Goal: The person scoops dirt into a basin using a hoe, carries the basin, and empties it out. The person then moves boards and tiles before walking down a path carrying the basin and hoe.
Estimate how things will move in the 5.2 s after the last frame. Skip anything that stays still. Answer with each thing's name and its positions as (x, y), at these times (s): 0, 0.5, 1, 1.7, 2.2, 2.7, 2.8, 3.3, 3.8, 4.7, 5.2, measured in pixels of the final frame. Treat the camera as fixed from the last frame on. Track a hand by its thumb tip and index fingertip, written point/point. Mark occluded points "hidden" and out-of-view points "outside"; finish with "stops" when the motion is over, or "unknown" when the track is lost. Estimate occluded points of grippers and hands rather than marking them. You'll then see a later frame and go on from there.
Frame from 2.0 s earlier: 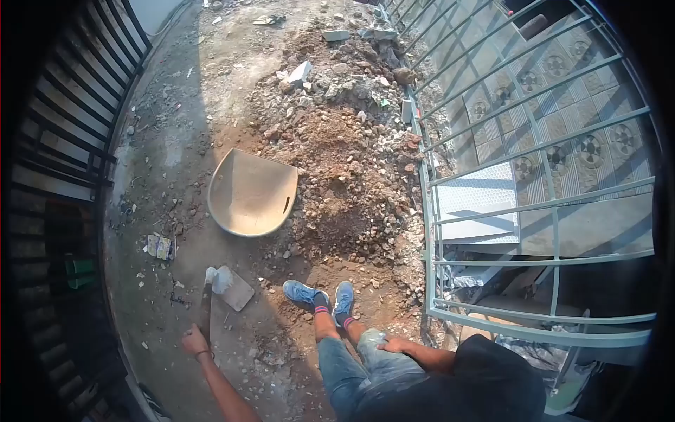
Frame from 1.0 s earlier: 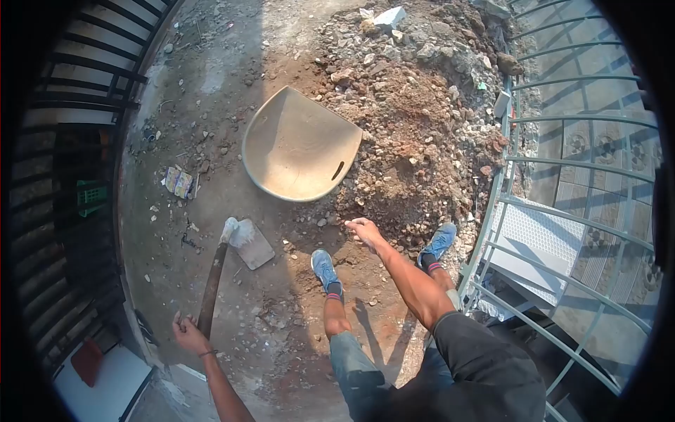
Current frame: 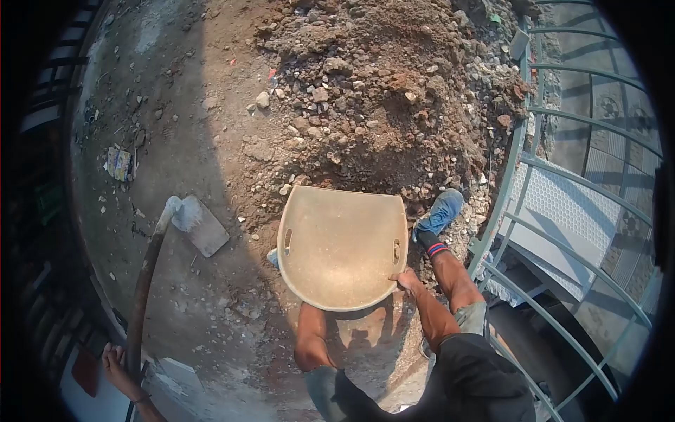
tan plastic scoop basin: (343, 248) (355, 226) (349, 238) stops
hoe with wooden handle: (145, 272) (170, 301) (348, 319) (434, 151) (449, 235) (406, 170) (390, 189) (578, 205) (469, 226) (436, 224) (441, 249)
left hand: (107, 350)/(107, 343) (182, 371)/(186, 368) outside (404, 306)/(398, 297) (398, 373)/(390, 366) (402, 301)/(395, 295) (406, 333)/(401, 329) (455, 315)/(450, 301) (409, 345)/(402, 334) (406, 342)/(399, 334) (418, 376)/(410, 370)
right hand: (389, 274)/(389, 271) (376, 272)/(381, 273) (319, 303)/(325, 297) (425, 162)/(437, 152) (429, 269)/(443, 251) (399, 173)/(410, 165) (386, 206)/(397, 195) (578, 209)/(580, 209) (460, 228)/(465, 225) (428, 222)/(432, 216) (435, 277)/(443, 258)

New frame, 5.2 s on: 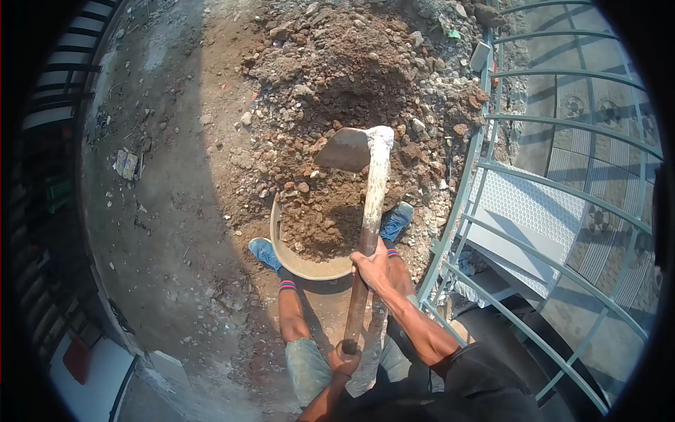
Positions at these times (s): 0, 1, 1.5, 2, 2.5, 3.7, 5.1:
tan plastic scoop basin: (315, 236) (315, 236) (315, 236) (315, 236) (315, 236) (315, 236) (323, 289)
hoe with wooden handle: (369, 234) (348, 260) (333, 193) (366, 249) (356, 235) (126, 182) (173, 191)
left hand: (359, 351)/(353, 345) (368, 370)/(362, 361) (351, 298)/(348, 295) (345, 367)/(338, 357) (350, 344)/(347, 338) (94, 219)/(90, 199) (266, 279)/(268, 282)
right hand: (356, 252)/(364, 238) (333, 276)/(341, 261) (318, 192)/(323, 186) (340, 266)/(348, 254) (341, 240)/(349, 234) (378, 326)/(385, 323) (371, 309)/(375, 308)

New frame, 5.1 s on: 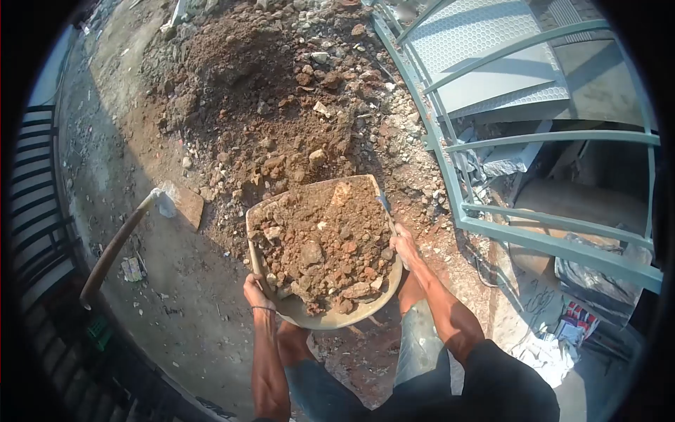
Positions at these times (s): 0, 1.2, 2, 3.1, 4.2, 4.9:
tan plastic scoop basin: (323, 251) (497, 399) (482, 377) (459, 407) (474, 413) (468, 421)
left hand: (257, 275)/(260, 276) (515, 383)/(511, 381) (490, 343)/(485, 341) (492, 391)/(486, 394) (524, 376)/(520, 377) (547, 367)/(542, 369)
right hand: (393, 242)/(396, 238) (492, 409)/(486, 408) (494, 387)/(486, 389) outside outside outside

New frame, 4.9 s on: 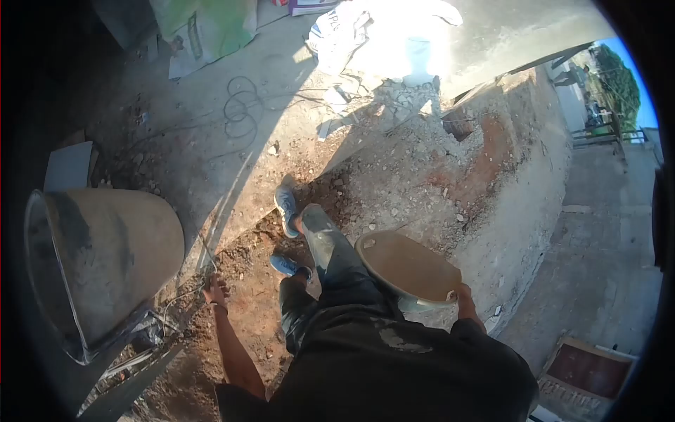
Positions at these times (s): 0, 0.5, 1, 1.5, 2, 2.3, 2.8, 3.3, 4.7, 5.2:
tan plastic scoop basin: (409, 269) (434, 259) (442, 256) (431, 267) (409, 260) (404, 256) (403, 267) (411, 249) (434, 179) (433, 191)
left hand: (212, 274)/(221, 278) (221, 275)/(227, 281) (238, 259)/(244, 263) (233, 318)/(239, 318) (222, 303)/(229, 304) (225, 303)/(231, 305) (209, 277)/(215, 279) (228, 255)/(232, 261) (258, 218)/(263, 221) (232, 259)/(239, 263)
right hand: (451, 284)/(450, 287) (467, 287)/(466, 292) (480, 279)/(478, 280) (469, 286)/(468, 292) (452, 271)/(452, 276) (453, 258)/(453, 260) (443, 268)/(447, 271) (444, 242)/(448, 249) (468, 171)/(469, 171) (466, 182)/(469, 180)

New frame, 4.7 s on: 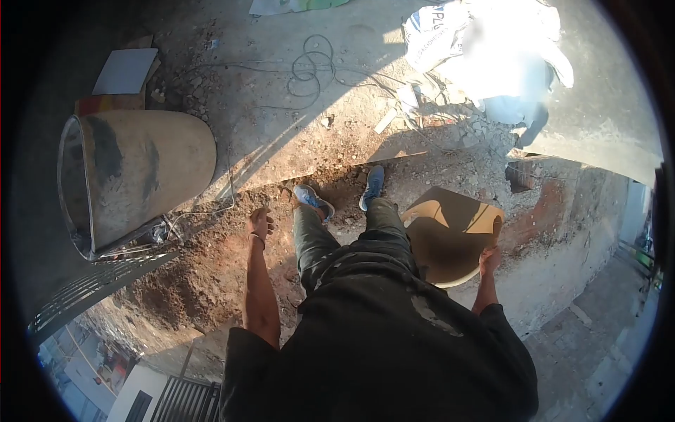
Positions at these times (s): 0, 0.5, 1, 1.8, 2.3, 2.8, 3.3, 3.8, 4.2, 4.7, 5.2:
tan plastic scoop basin: (450, 237) (440, 251) (439, 220) (429, 202) (387, 198) (321, 202) (336, 207) (385, 220) (391, 198) (421, 226) (409, 235)
left hand: (265, 208)/(269, 211) (234, 230)/(239, 234) (256, 240)/(261, 242) (242, 264)/(250, 262) (261, 333)/(266, 331) (300, 338)/(304, 335) (295, 342)/(299, 339) (273, 331)/(277, 329) (269, 319)/(273, 316) (257, 317)/(263, 316) (266, 328)/(271, 326)
right hand: (485, 249)/(486, 249) (473, 262)/(477, 262) (479, 227)/(482, 229) (464, 195)/(473, 200) (418, 184)/(433, 186) (328, 175)/(351, 171) (351, 179)/(372, 178) (400, 220)/(416, 209) (417, 187)/(430, 198) (451, 229)/(459, 237) (431, 237)/(445, 244)

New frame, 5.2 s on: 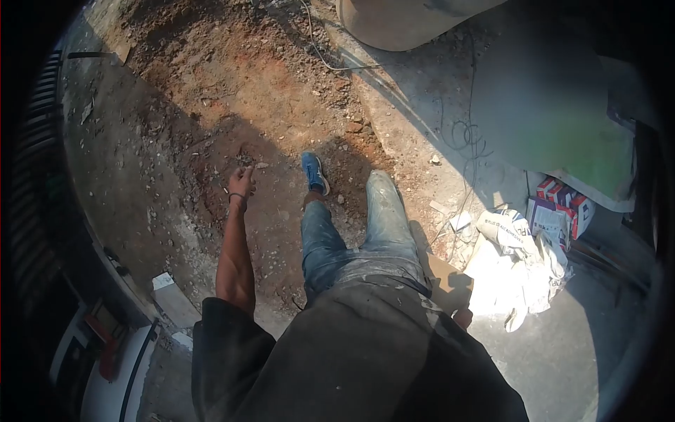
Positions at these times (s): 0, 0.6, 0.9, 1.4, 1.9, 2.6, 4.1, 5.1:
tan plastic scoop basin: (447, 285) (441, 250) (435, 238) (448, 218) (458, 245) (448, 285) (444, 262) (430, 251)
left hand: (253, 167)/(252, 171) (243, 192)/(243, 198) (240, 172)/(241, 175) (228, 188)/(229, 189) (243, 200)/(243, 201) (278, 127)/(275, 123) (291, 168)/(288, 169) (321, 110)/(315, 107)
right hand: (466, 302)/(458, 312) (469, 276)/(463, 284) (467, 254)/(462, 263) (497, 221)/(492, 233) (507, 244)/(503, 256) (469, 314)/(468, 318) (473, 275)/(466, 283) (456, 266)/(448, 272)

